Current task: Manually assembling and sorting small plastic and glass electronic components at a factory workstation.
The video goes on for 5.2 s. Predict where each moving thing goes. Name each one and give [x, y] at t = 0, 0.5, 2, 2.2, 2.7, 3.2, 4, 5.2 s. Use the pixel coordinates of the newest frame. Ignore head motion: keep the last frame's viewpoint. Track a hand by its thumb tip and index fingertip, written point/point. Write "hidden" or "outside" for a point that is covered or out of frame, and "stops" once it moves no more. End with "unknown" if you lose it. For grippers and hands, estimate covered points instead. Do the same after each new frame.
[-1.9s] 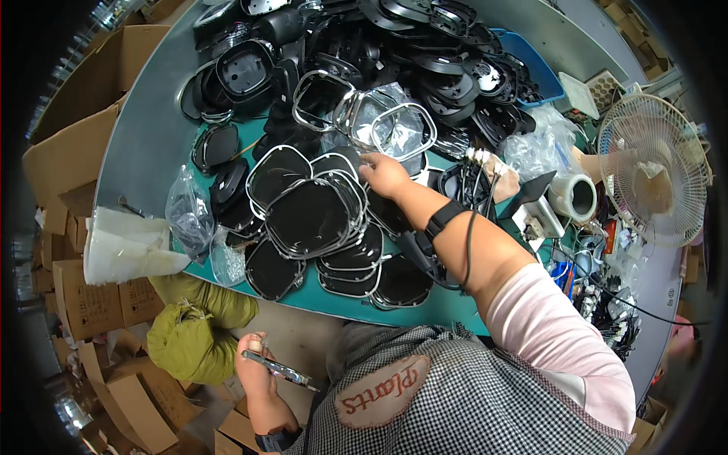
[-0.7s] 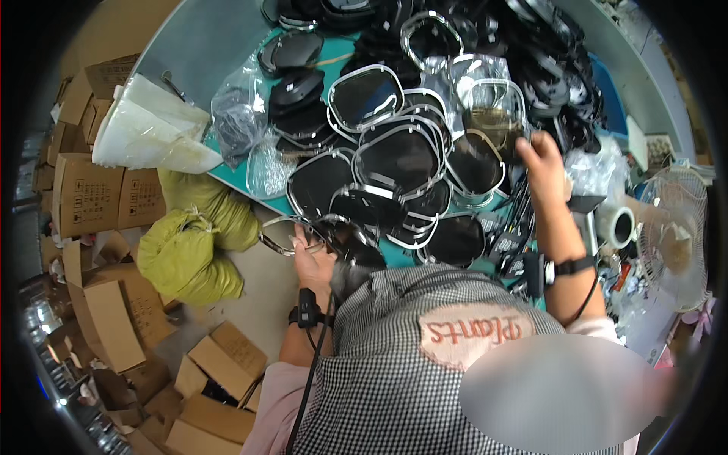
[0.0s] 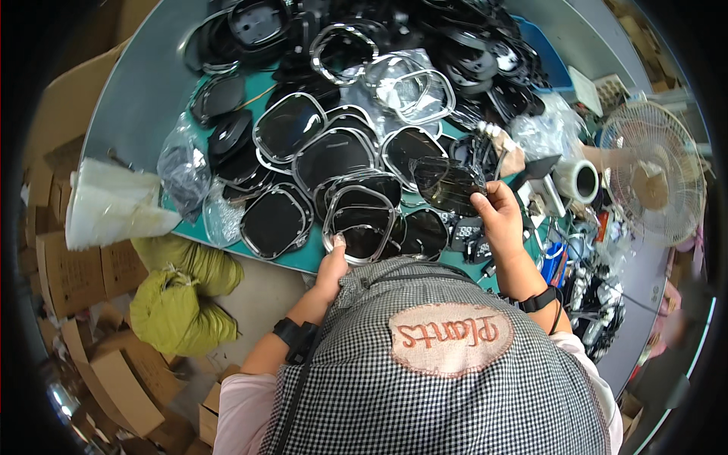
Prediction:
chrome bezel ring: [361, 224] [416, 171] [444, 232] [447, 219] [488, 234] [496, 240] [486, 259] [450, 231]
dark tinted lens panel: [448, 185] [509, 195] [496, 185] [496, 210] [488, 238] [495, 243] [488, 257] [450, 231]
left hand: [339, 236]/[352, 251] [399, 181]/[414, 190] [427, 194]/[431, 202] [419, 180]/[433, 197] [470, 189]/[489, 204] [491, 211]/[489, 220] [498, 247]/[498, 237] [423, 239]/[411, 246]
right hand: [473, 196]/[478, 194] [530, 215]/[534, 211] [527, 205]/[523, 196] [540, 223]/[537, 206] [513, 241]/[514, 225] [509, 286]/[504, 271] [510, 267]/[513, 260] [476, 246]/[473, 259]

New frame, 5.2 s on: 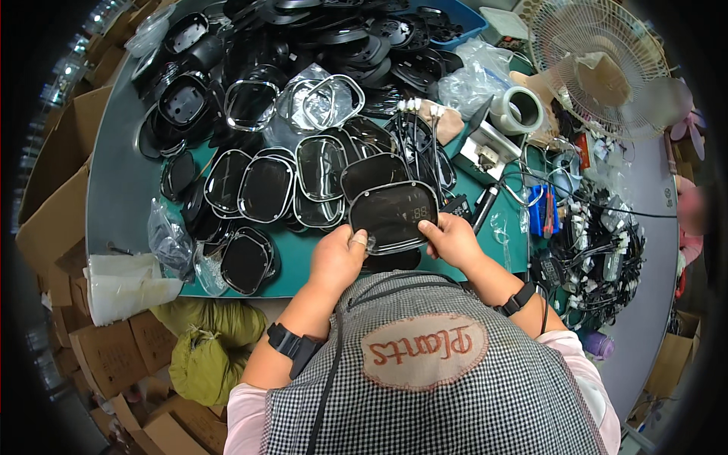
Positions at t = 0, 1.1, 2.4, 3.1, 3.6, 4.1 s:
chrome bezel ring: [394, 217] [347, 188] stops
dark tinted lens panel: [394, 217] [347, 188] stops
chrome bezel ring: [333, 101] [329, 99] [431, 185] [412, 172] [423, 189] [416, 179]
dark lens panel with chrome rim: [229, 182] [229, 182] [233, 184] [244, 167] [239, 168] hidden
left hand: [363, 235]/[358, 245] [310, 108]/[300, 103] [226, 195]/[216, 194] [240, 183]/[235, 180] [201, 163]/[193, 164] [188, 177]/[184, 174]
right hand: [422, 222]/[425, 236] [427, 201]/[433, 216] [451, 155]/[445, 167] [422, 142]/[418, 154] [441, 161]/[436, 172] [427, 170]/[418, 178]

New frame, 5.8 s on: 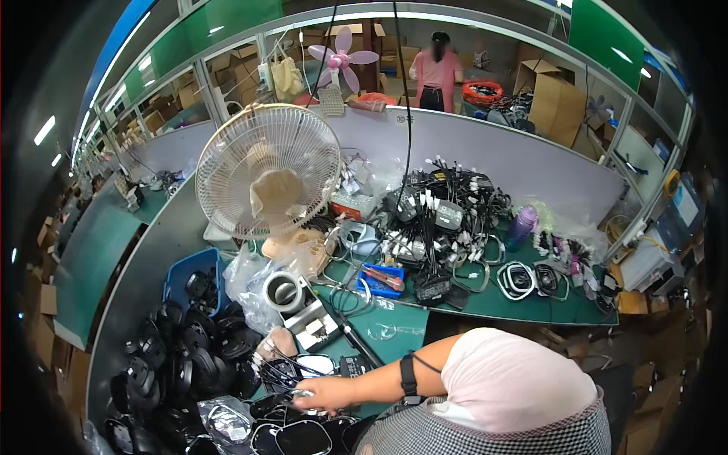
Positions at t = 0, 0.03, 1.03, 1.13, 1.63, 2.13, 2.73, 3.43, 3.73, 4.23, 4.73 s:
chrome bezel ring: [284, 383] [283, 384] [291, 356] [292, 356] [299, 356] [303, 366] [303, 378] [314, 374] [317, 373] [328, 381] [322, 406]
dark tinted lens panel: hidden hidden [296, 369] [291, 373] [301, 369] [309, 366] [307, 378] [316, 374] [318, 374] [328, 382] [322, 407]
left hand: outside outside [291, 386]/[262, 374] [291, 387]/[264, 384] [270, 394]/[259, 384] [278, 378]/[270, 377] [274, 387]/[258, 381] [273, 392]/[290, 376] [285, 385]/[296, 373] [314, 397]/[314, 391] [327, 425]/[326, 423]
right hand: [296, 402]/[303, 405] [291, 404]/[298, 407] [314, 372]/[307, 368] [311, 369]/[305, 364] [301, 345]/[287, 352] [309, 352]/[293, 357] [306, 358]/[289, 345] [317, 332]/[316, 334] [315, 338]/[315, 339] [328, 359]/[335, 357] [328, 385]/[333, 375]

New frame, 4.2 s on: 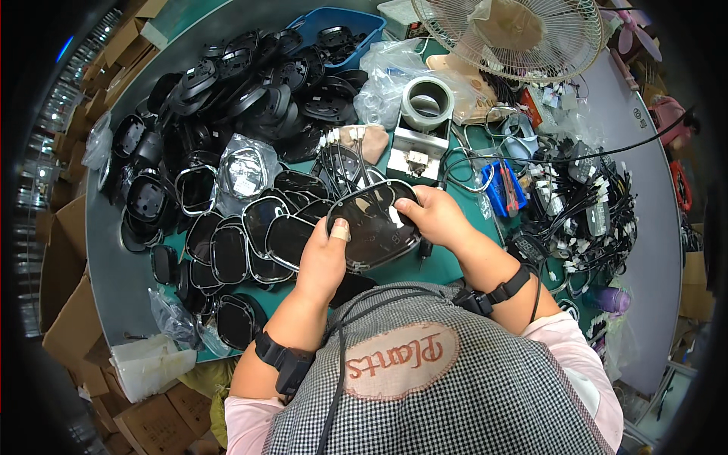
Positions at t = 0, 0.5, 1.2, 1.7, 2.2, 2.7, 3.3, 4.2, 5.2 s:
chrome bezel ring: [374, 224] [342, 239] [283, 216] [281, 222] stops
dark tinted lens panel: [374, 225] [342, 239] [283, 216] [281, 222] stops
dark tinted lens panel: [164, 264] [164, 264] [164, 264] [162, 261] [162, 255] [151, 241] [276, 205] [271, 242] [315, 237]
chrome bezel ring: [197, 189] [197, 189] [197, 189] [197, 189] [197, 189] [197, 189] [197, 186] [271, 241] [307, 245]
left hand: [345, 224]/[350, 218] [325, 259]/[327, 255] [201, 307]/[200, 303] [173, 258]/[167, 259] [163, 263]/[162, 267] [156, 256]/[156, 256] [200, 210]/[196, 198] [201, 235]/[219, 231] [232, 259]/[256, 241]
right hand: [397, 204]/[402, 208] [368, 226]/[382, 222] [307, 198]/[320, 179] [368, 186]/[371, 179] [324, 187]/[326, 186] [254, 226]/[257, 220] [277, 206]/[279, 202] [274, 215]/[267, 197] [317, 228]/[321, 218]

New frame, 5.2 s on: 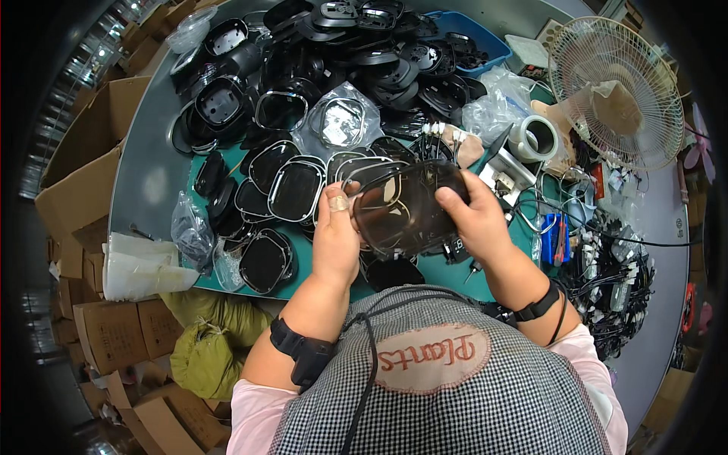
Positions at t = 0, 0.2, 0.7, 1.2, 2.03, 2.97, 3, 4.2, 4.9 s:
dark tinted lens panel: [411, 207] [402, 206] [395, 217] [390, 227] [368, 195] [362, 187] stops
chrome bezel ring: [396, 212] [397, 208] [394, 221] [390, 226] [368, 195] [362, 187] stops
chrome bezel ring: [340, 121] [340, 121] [340, 121] [340, 121] [340, 121] [343, 127] [346, 126] [343, 174] [377, 188]
left hand: [330, 189]/[355, 185] [334, 192]/[372, 182] [367, 211]/[376, 201] [360, 241]/[364, 235] [347, 231]/[339, 234] [235, 218]/[238, 215] [233, 219]/[236, 216] [230, 187]/[217, 177] [216, 179]/[213, 182]
right hand: [435, 197]/[437, 190] [430, 187]/[423, 180] [429, 193]/[432, 179] [418, 213]/[432, 220] [396, 202]/[407, 213] [333, 158]/[344, 147] [335, 160]/[347, 149] [356, 169]/[356, 168] [386, 188]/[390, 197]

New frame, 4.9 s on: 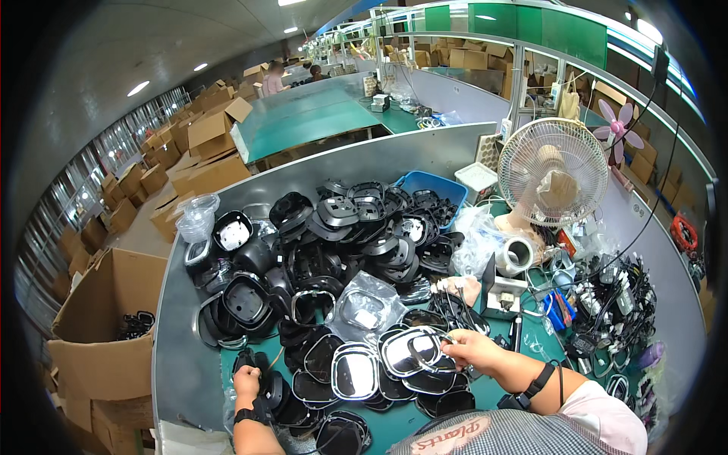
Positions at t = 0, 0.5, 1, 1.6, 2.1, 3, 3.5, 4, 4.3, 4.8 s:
chrome bezel ring: [432, 350] [420, 351] [430, 357] [438, 359] [438, 372] [421, 373] [425, 376] [425, 382] [417, 380] [417, 375]
dark tinted lens panel: [246, 364] [335, 353] [420, 358] [412, 368] [430, 376] [422, 375] [422, 375] [422, 383] [413, 380] [413, 376]
left hand: [258, 370]/[255, 373] [348, 386]/[349, 380] [409, 374]/[385, 362] [377, 370]/[382, 359] [391, 378]/[393, 369] [365, 378]/[386, 368] [400, 378]/[399, 371] [404, 399]/[402, 394] [396, 398]/[396, 394] [396, 393]/[393, 394]
right hand: [442, 348]/[447, 352] [432, 340]/[423, 339] [433, 358]/[422, 344] [456, 322]/[434, 332] [450, 348]/[428, 348] [438, 353]/[432, 348] [437, 360]/[440, 349] [433, 362]/[439, 360] [435, 372]/[439, 373] [432, 369]/[445, 375]

